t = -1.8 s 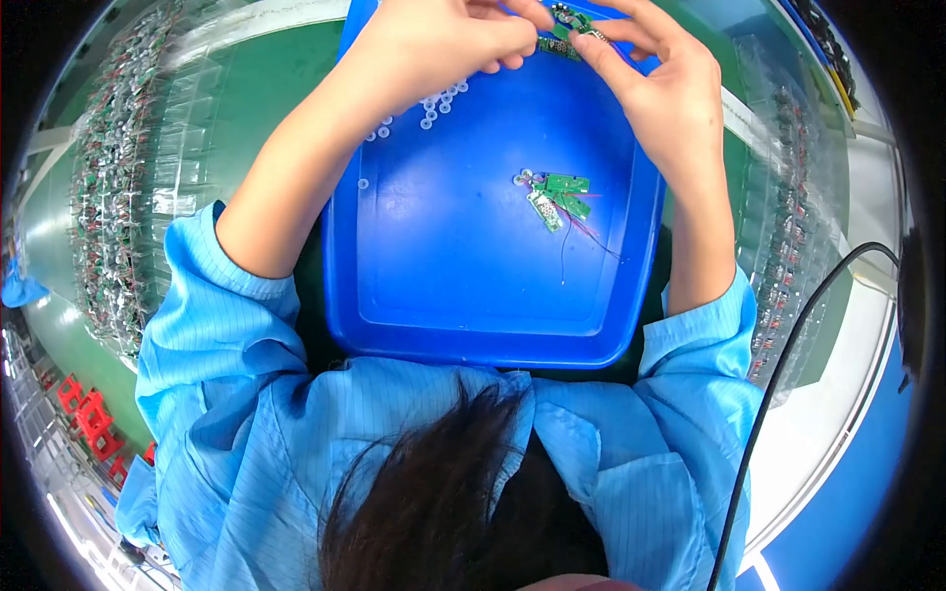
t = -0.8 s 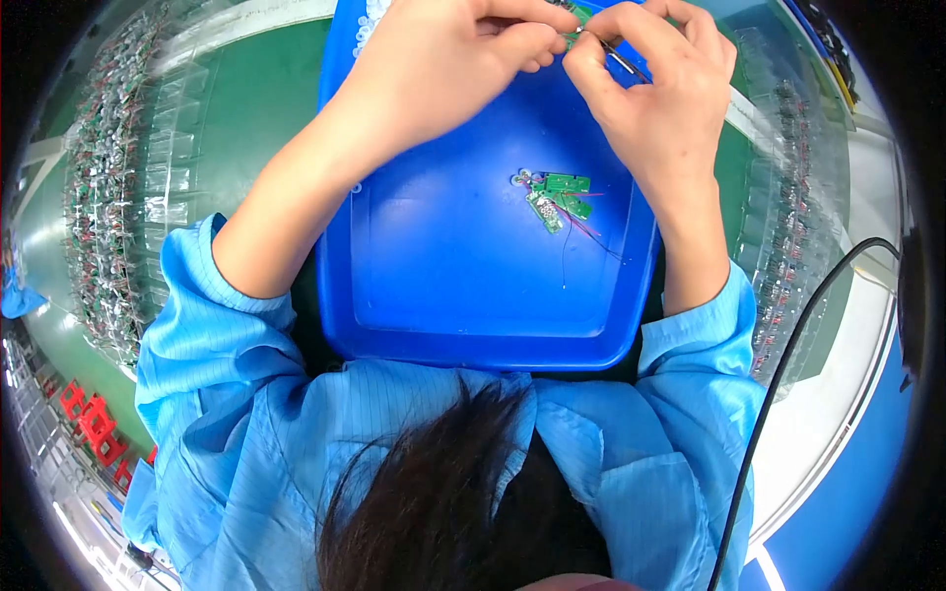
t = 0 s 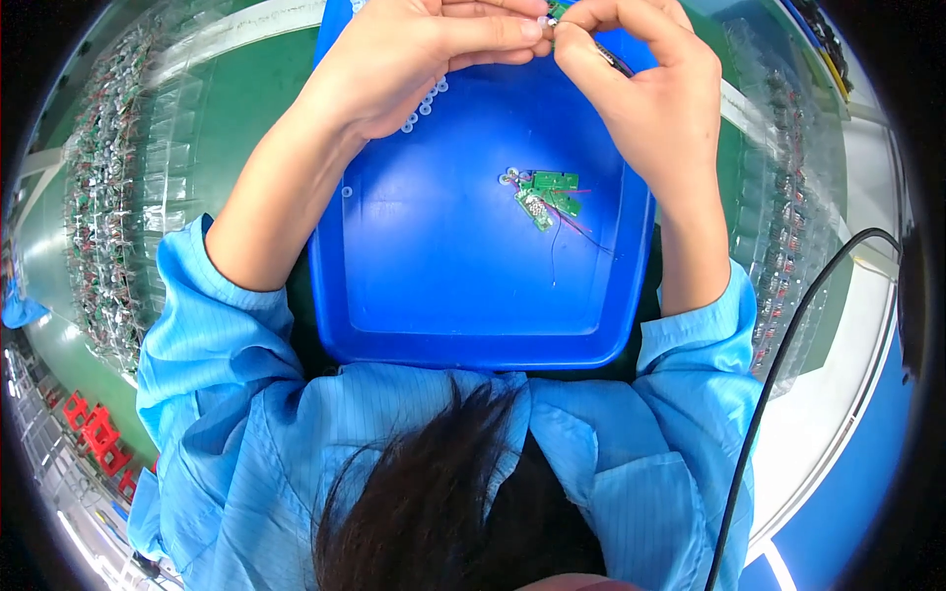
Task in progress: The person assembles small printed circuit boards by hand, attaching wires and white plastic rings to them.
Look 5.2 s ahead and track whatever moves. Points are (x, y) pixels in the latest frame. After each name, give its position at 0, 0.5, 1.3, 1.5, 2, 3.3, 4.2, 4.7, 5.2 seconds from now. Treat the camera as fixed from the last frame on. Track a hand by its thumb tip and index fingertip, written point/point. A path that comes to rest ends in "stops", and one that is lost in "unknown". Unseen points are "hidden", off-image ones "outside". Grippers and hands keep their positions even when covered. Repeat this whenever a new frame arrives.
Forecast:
green circuit board with wires: (612, 59) (604, 55) hidden hidden hidden (567, 162) stops
green circuit board with wires: hidden hidden hidden hidden hidden (570, 13) (567, 30) (592, 51) hidden
white plastic ring: (542, 21) (555, 22) (544, 25) (541, 24) (551, 31) (534, 144) stops
left hand: (509, 29)/(525, 18) (533, 36)/(537, 22) (535, 41)/(540, 28) (527, 44)/(533, 34) (543, 46)/(545, 41) outside (511, 23)/(518, 31) (536, 37)/(542, 38) (511, 13)/(536, 6)
right hand: (568, 40)/(580, 39) (564, 42)/(597, 47) (568, 34)/(572, 26) (561, 40)/(561, 33) (566, 40)/(564, 36) (564, 21)/(568, 10) (534, 34)/(540, 2) (561, 34)/(569, 27) (569, 29)/(575, 33)

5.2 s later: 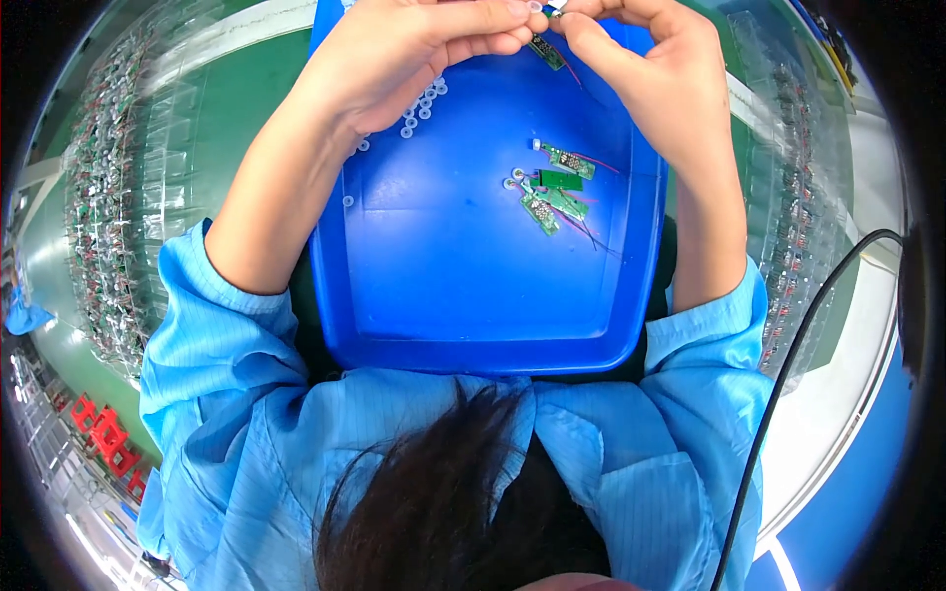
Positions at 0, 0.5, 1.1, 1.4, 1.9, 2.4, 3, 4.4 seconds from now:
green circuit board with wires: hidden hidden (598, 43) hidden hidden hidden (574, 155) (574, 155)
green circuit board with wires: (547, 53) (547, 53) (547, 53) (547, 53) (547, 53) (547, 53) (547, 53) (593, 46)
white plastic ring: (535, 7) (547, 9) (549, 11) (544, 10) (550, 11) (556, 13) (539, 163) (539, 163)
left hand: (510, 11)/(535, 2) (512, 13)/(540, 7) (542, 28)/(548, 12) (536, 30)/(540, 16) (534, 33)/(551, 16) (537, 55)/(562, 27) (443, 5)/outside (533, 36)/(541, 22)
right hand: (570, 26)/(576, 30) (567, 24)/(575, 18) (578, 33)/(587, 27) (570, 32)/(578, 24) (568, 21)/(570, 5) (570, 24)/(578, 23) (562, 66)/(573, 62) (571, 33)/(580, 33)

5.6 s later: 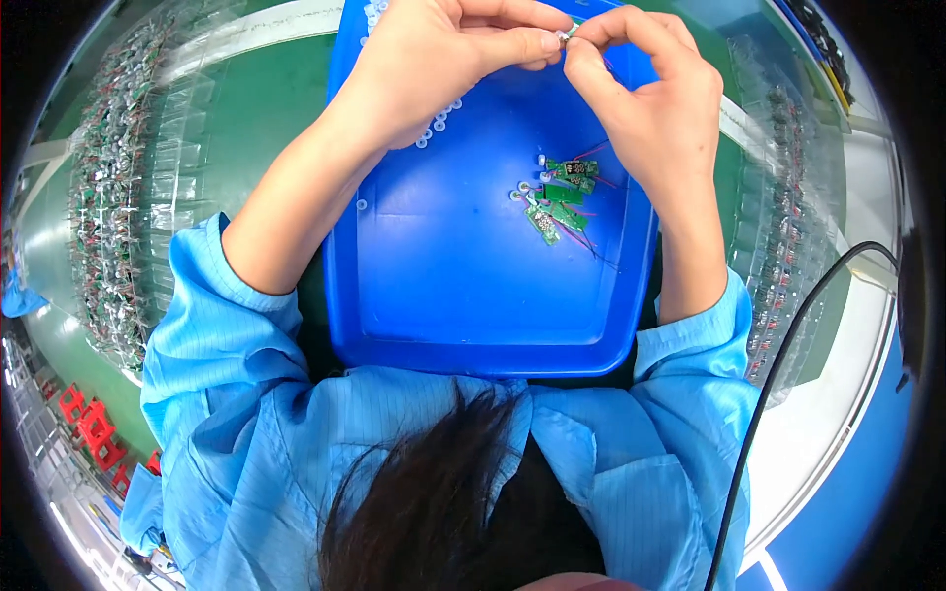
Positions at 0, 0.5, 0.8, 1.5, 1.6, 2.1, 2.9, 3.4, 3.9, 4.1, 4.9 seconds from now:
green circuit board with wires: (610, 68) (612, 75) hidden hidden hidden hidden (571, 139) stops
green circuit board with wires: (570, 27) (570, 27) (570, 27) (570, 27) (570, 27) (570, 27) (570, 27) (564, 27) (566, 39) (594, 48) (591, 67)
white plastic ring: (562, 35) (550, 26) (560, 31) (554, 28) (562, 31) (573, 28) (542, 144) stops
left hand: (537, 48)/(545, 30) (529, 41)/(540, 27) (518, 35)/(530, 25) (547, 47)/(550, 29) (543, 48)/(548, 33) (542, 38)/(549, 35) (460, 68)/(447, 54) (507, 39)/(492, 48) (526, 39)/(530, 39) (523, 39)/(531, 47) (545, 47)/(551, 54)
right hand: (575, 48)/(593, 49) (591, 50)/(601, 48) (567, 47)/(590, 47) (576, 43)/(585, 33) (578, 38)/(592, 24) (582, 40)/(577, 31) (572, 115)/(575, 106) (576, 34)/(581, 22) (580, 47)/(570, 29) (577, 40)/(572, 29) (582, 40)/(569, 39)

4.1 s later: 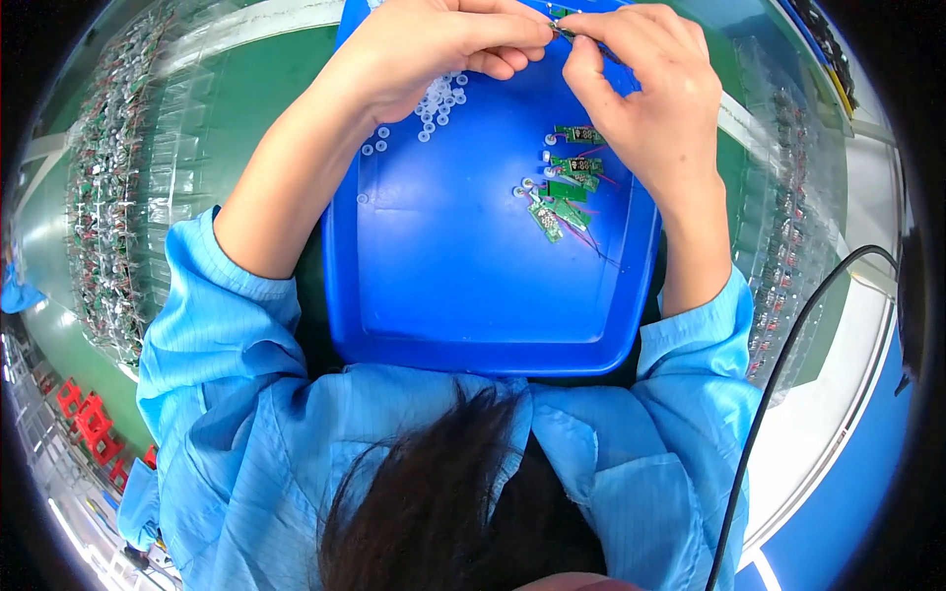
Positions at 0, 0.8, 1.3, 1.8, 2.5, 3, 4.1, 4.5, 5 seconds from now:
green circuit board with wires: (603, 47) (598, 66) (617, 72) (622, 74) (633, 80) (627, 66) (581, 135) stops
green circuit board with wires: (578, 42) (578, 42) (578, 42) (578, 42) (578, 42) (578, 42) (578, 42) (592, 49) (592, 55)
white plastic ring: hidden hidden hidden (557, 30) (576, 45) (570, 29) (548, 122) stops
left hand: (530, 35)/(538, 44) (553, 44)/(558, 51) (547, 68)/(558, 52) (525, 30)/(547, 26) (552, 53)/(564, 42) (551, 44)/(560, 28) (470, 81)/(464, 69) (516, 47)/(518, 45) (518, 38)/(527, 46)
right hand: (586, 38)/(581, 26) (590, 39)/(576, 37) (572, 73)/(578, 62) (578, 48)/(587, 60) (581, 52)/(614, 62) (581, 37)/(594, 24) (569, 111)/(572, 102) (581, 48)/(582, 37) (568, 56)/(575, 44)

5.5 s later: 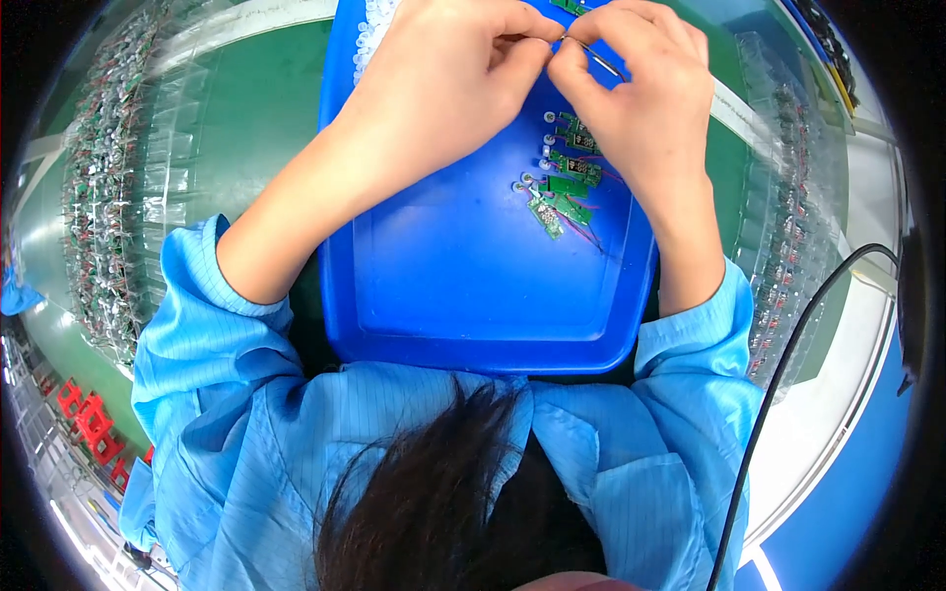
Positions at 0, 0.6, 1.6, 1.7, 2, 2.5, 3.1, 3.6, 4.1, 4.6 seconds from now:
green circuit board with wires: (603, 62) (613, 52) (616, 82) (616, 83) (616, 89) (593, 110) stops
green circuit board with wires: (571, 7) (571, 7) (571, 7) (571, 7) (571, 7) (571, 7) (573, 13) (623, 30) (634, 23) (588, 23)
green circuit board with wires: hidden hidden hidden hidden hidden hidden hidden (585, 28) (573, 24) (545, 55)
white plastic ring: hidden (554, 27) (561, 30) (561, 28) (584, 55) (558, 91) stops
left hand: (532, 56)/(537, 52) (527, 34)/(546, 29) (550, 39)/(563, 27) (566, 44)/(586, 32) (495, 72)/(498, 27) (493, 64)/(482, 55) (520, 34)/(530, 35) (523, 35)/(534, 36) (536, 40)/(535, 41) (530, 9)/(544, 26)
right hand: (571, 58)/(581, 52) (570, 45)/(584, 38) (570, 41)/(580, 35) (568, 40)/(577, 37) (593, 59)/(606, 53) (596, 22)/(608, 15) (594, 32)/(601, 15) (618, 42)/(622, 12) (645, 45)/(640, 24) (585, 29)/(588, 12)

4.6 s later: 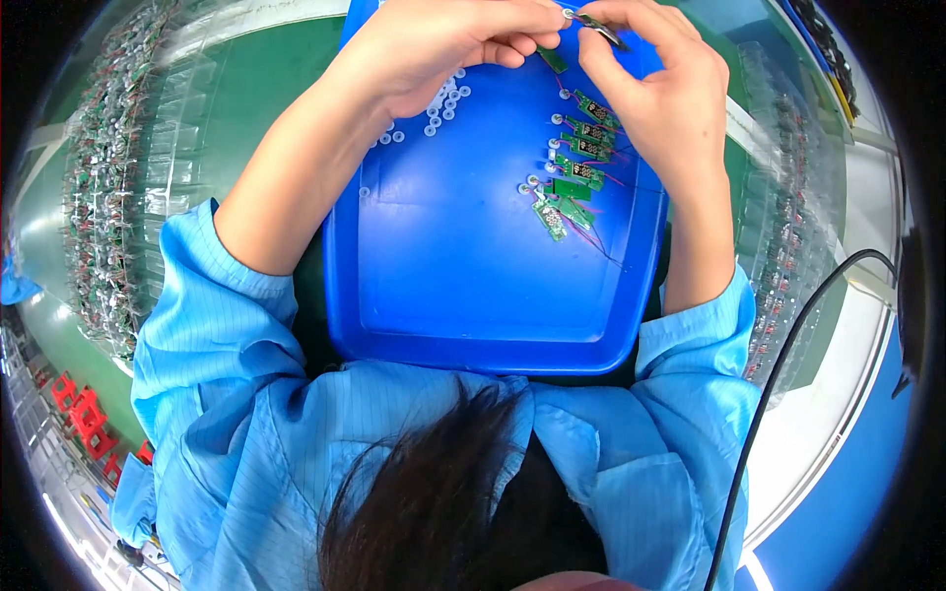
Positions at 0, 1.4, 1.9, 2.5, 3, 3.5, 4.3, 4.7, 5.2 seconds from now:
green circuit board with wires: (602, 31) hidden (628, 65) hidden hidden hidden (600, 108) stops
green circuit board with wires: (551, 59) (551, 59) (551, 59) (551, 59) (551, 59) (551, 59) (540, 23) (607, 65) (602, 72)
white plastic ring: hidden (558, 18) (578, 29) (575, 26) (584, 24) (599, 83) (574, 82) stops
left hand: (542, 15)/(554, 32) (533, 18)/(555, 16) (559, 39)/(569, 31) (551, 38)/(560, 30) (536, 25)/(550, 23) (494, 38)/(491, 3) (509, 36)/(501, 35) (525, 28)/(527, 37) (540, 15)/(553, 29)
right hand: (595, 36)/(598, 20) (599, 37)/(605, 41) (586, 41)/(617, 50) (588, 38)/(600, 20) (587, 41)/(589, 37) (624, 96)/(630, 91) (560, 31)/(556, 23) (582, 47)/(566, 41) (585, 34)/(574, 43)

